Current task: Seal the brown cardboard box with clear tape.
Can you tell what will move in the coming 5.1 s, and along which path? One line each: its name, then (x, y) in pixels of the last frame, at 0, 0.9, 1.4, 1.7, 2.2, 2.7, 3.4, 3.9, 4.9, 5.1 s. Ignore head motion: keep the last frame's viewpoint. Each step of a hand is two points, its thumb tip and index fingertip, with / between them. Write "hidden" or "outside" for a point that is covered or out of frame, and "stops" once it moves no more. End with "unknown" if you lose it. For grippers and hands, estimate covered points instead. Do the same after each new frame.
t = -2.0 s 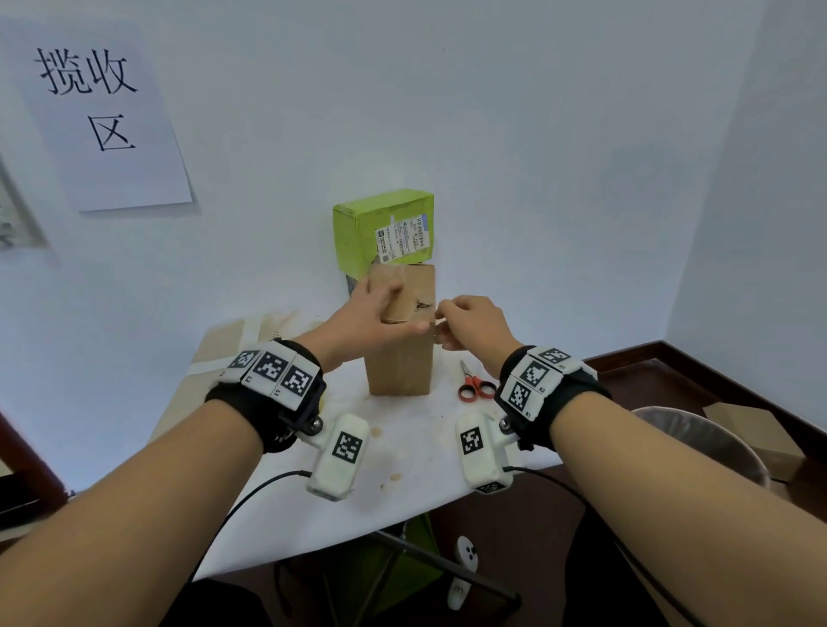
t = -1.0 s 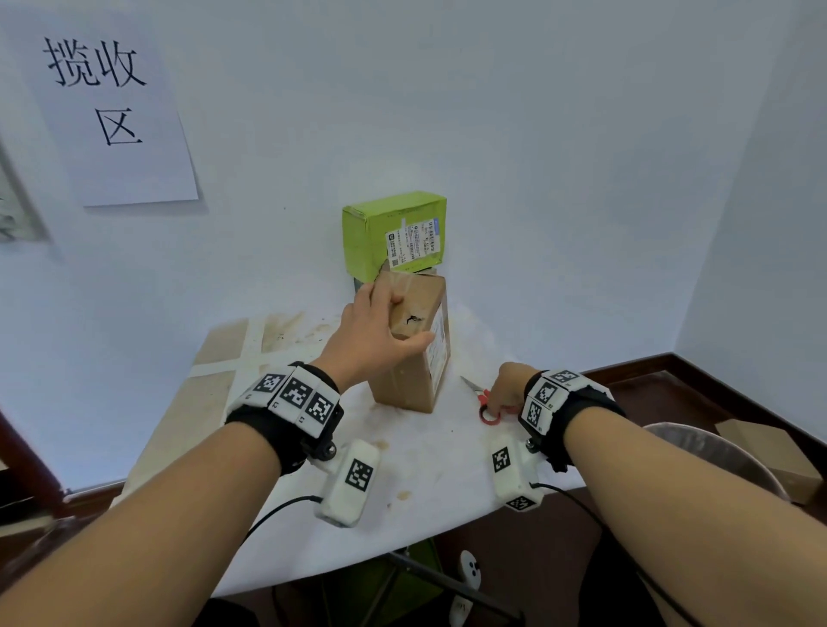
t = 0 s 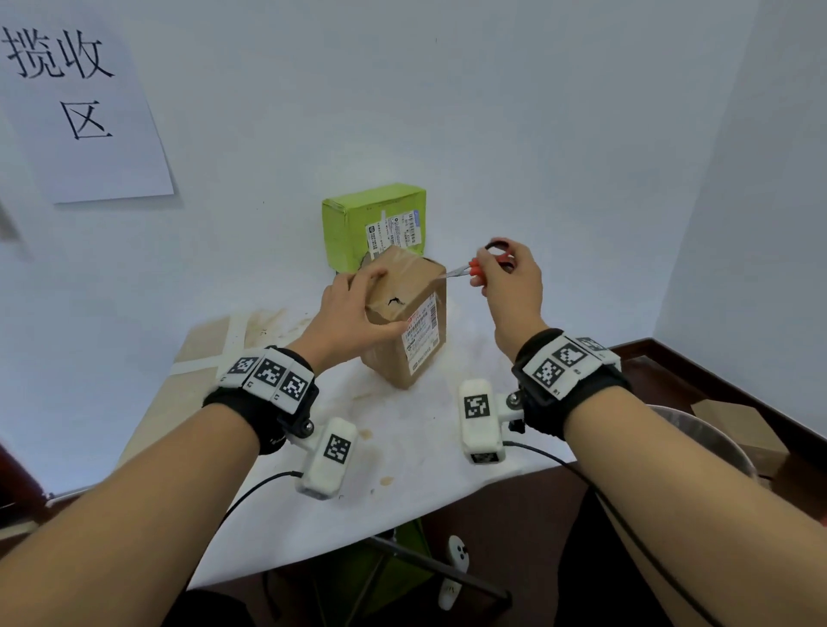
brown cardboard box: (406, 318) (410, 336) (421, 322) (424, 321) (419, 321) (417, 323) (407, 334) stops
red-handled scissors: (478, 266) (416, 287) (467, 303) (467, 305) (455, 300) (452, 302) (439, 298) (450, 288) (451, 302) (452, 304)
left hand: (407, 323)/(389, 270) (428, 340)/(404, 297) (429, 342)/(414, 277) (430, 340)/(415, 276) (425, 341)/(411, 277) (422, 340)/(408, 278) (398, 337)/(403, 292) (410, 336)/(403, 294) stops
right hand: (484, 252)/(488, 242) (408, 285)/(399, 269) (468, 284)/(466, 279) (473, 284)/(470, 279) (460, 280)/(455, 276) (461, 281)/(455, 276) (445, 274)/(441, 273) (453, 263)/(451, 261) (456, 279)/(452, 278) (459, 281)/(454, 281)

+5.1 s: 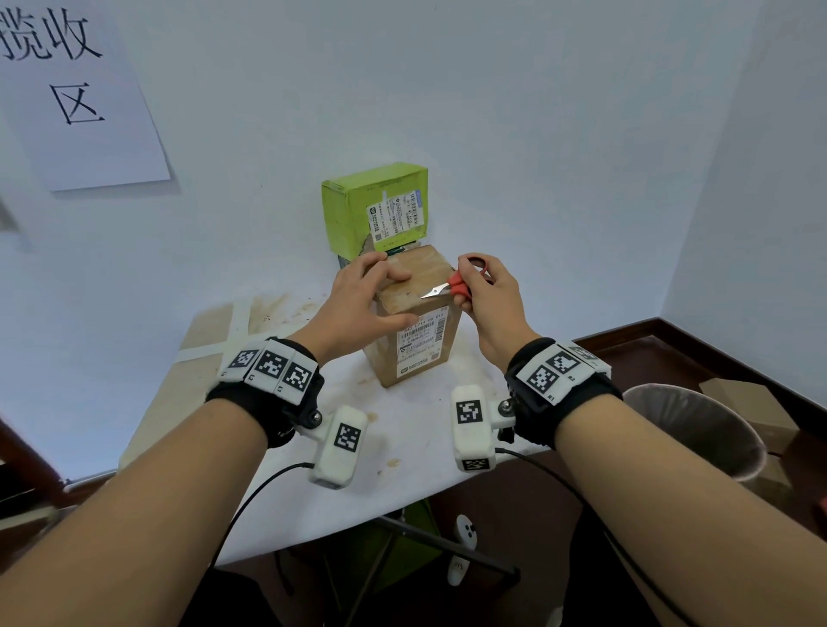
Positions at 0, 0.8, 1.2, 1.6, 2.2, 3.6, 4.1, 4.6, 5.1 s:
red-handled scissors: (456, 283) (450, 283) (453, 282) (461, 230) (448, 263) (455, 263) (458, 267) (474, 319) (490, 373)
left hand: (416, 317)/(409, 275) (414, 316)/(408, 275) (415, 317)/(408, 276) (408, 317)/(402, 275) (409, 284)/(409, 285) (417, 317)/(394, 254) (415, 321)/(394, 257) (412, 315)/(392, 257) (409, 310)/(388, 256)
right hand: (463, 260)/(458, 260) (461, 260)/(455, 259) (468, 258)/(462, 258) (469, 245)/(460, 221) (443, 255)/(448, 262) (446, 257)/(450, 263) (449, 258)/(452, 264) (476, 345)/(478, 342) (489, 301)/(475, 300)

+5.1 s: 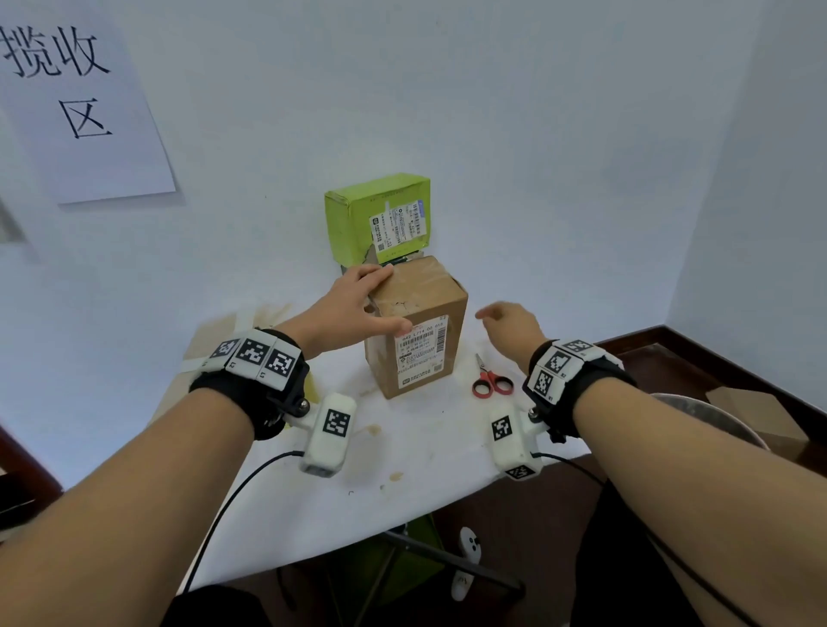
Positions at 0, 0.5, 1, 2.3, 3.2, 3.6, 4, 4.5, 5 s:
roll of clear yellowish tape: (310, 388) (310, 388) (277, 390) (357, 181) (427, 234) (412, 229) (410, 243) (439, 299) (436, 340)
left hand: (412, 321)/(391, 267) (326, 290)/(329, 293) (292, 384)/(270, 382) (372, 230)/(378, 221) (399, 200)/(404, 188) (385, 200)/(391, 195) (397, 213)/(391, 212) (406, 231)/(403, 232) (402, 264)/(402, 268)
right hand: (492, 311)/(478, 310) (448, 257)/(445, 245) (432, 251)/(414, 237) (394, 181)/(389, 180) (408, 191)/(400, 192) (399, 197)/(423, 199) (387, 207)/(409, 234) (400, 246)/(427, 266) (422, 287)/(421, 299)

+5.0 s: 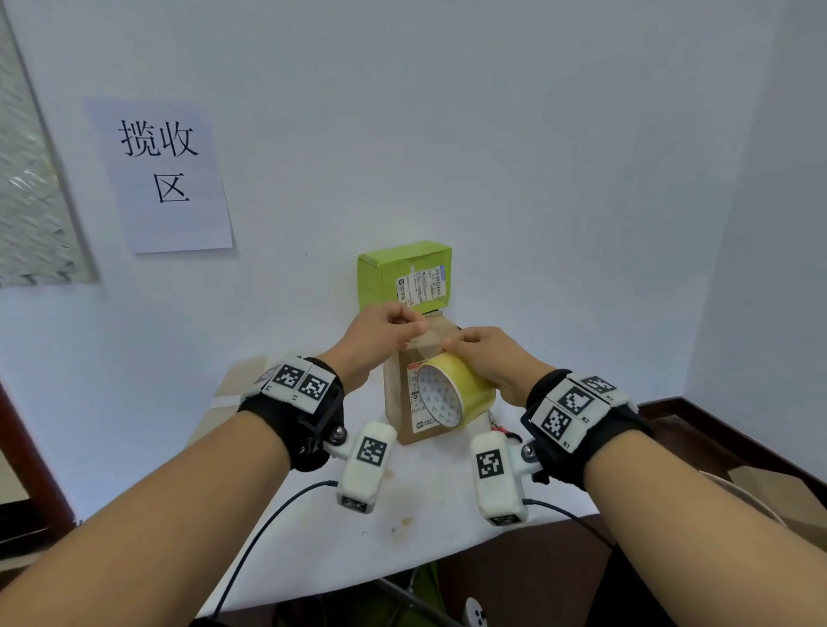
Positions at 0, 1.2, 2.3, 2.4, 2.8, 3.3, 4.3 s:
left hand: (425, 324)/(425, 327) (411, 358)/(413, 340) (409, 353)/(407, 338) (409, 355)/(408, 339) (409, 341)/(409, 330) (397, 339)/(405, 332) (434, 329)/(420, 337)

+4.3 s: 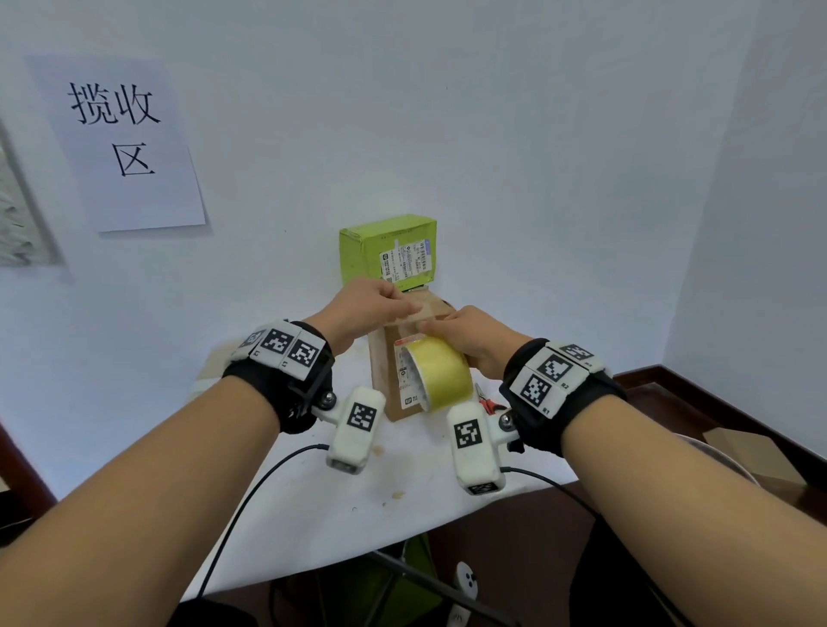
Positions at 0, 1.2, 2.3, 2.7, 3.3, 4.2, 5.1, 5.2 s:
roll of clear yellowish tape: (435, 372) (412, 324) (414, 339) (413, 339) (406, 339) (418, 344) (417, 365) (416, 366)
left hand: (419, 303)/(406, 312) (395, 289)/(389, 295) (398, 305)/(391, 308) (393, 304)/(390, 296) (366, 333)/(401, 307) (371, 337)/(409, 305) (367, 331)/(410, 305) (376, 327)/(411, 306)
right hand: (412, 324)/(424, 326) (411, 302)/(413, 317) (416, 316)/(419, 323) (415, 316)/(418, 320) (416, 314)/(419, 323) (412, 317)/(413, 330) (412, 340)/(414, 354) (411, 338)/(416, 353)

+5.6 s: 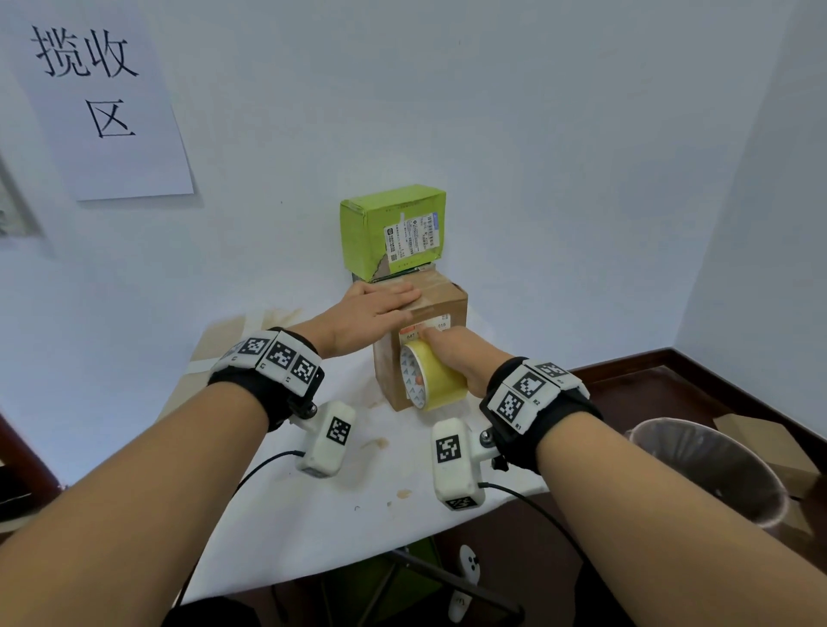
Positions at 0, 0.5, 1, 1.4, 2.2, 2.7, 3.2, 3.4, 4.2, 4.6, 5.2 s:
red-handled scissors: (492, 395) (492, 395) (492, 395) (496, 396) (498, 391) (467, 254) (414, 281) (415, 284) (406, 299) stops
roll of clear yellowish tape: (433, 372) (434, 374) (440, 371) (416, 375) (416, 375) (416, 375) (416, 375) (416, 375) (375, 383) (384, 392) (385, 407)
left hand: (412, 307)/(422, 291) (423, 314)/(420, 288) (421, 317)/(418, 288) (420, 317)/(418, 286) (412, 319)/(415, 291) (409, 318)/(417, 288) (366, 298)/(370, 307) (378, 309)/(378, 320) (402, 332)/(377, 332) (411, 331)/(404, 342) (412, 353)/(411, 360)
right hand: (418, 324)/(426, 339) (419, 322)/(425, 340) (441, 309)/(433, 344) (498, 383)/(510, 396) (494, 381)/(515, 393) (460, 269)/(457, 252) (416, 294)/(408, 277) (419, 296)/(411, 280) (412, 306)/(409, 293) stops

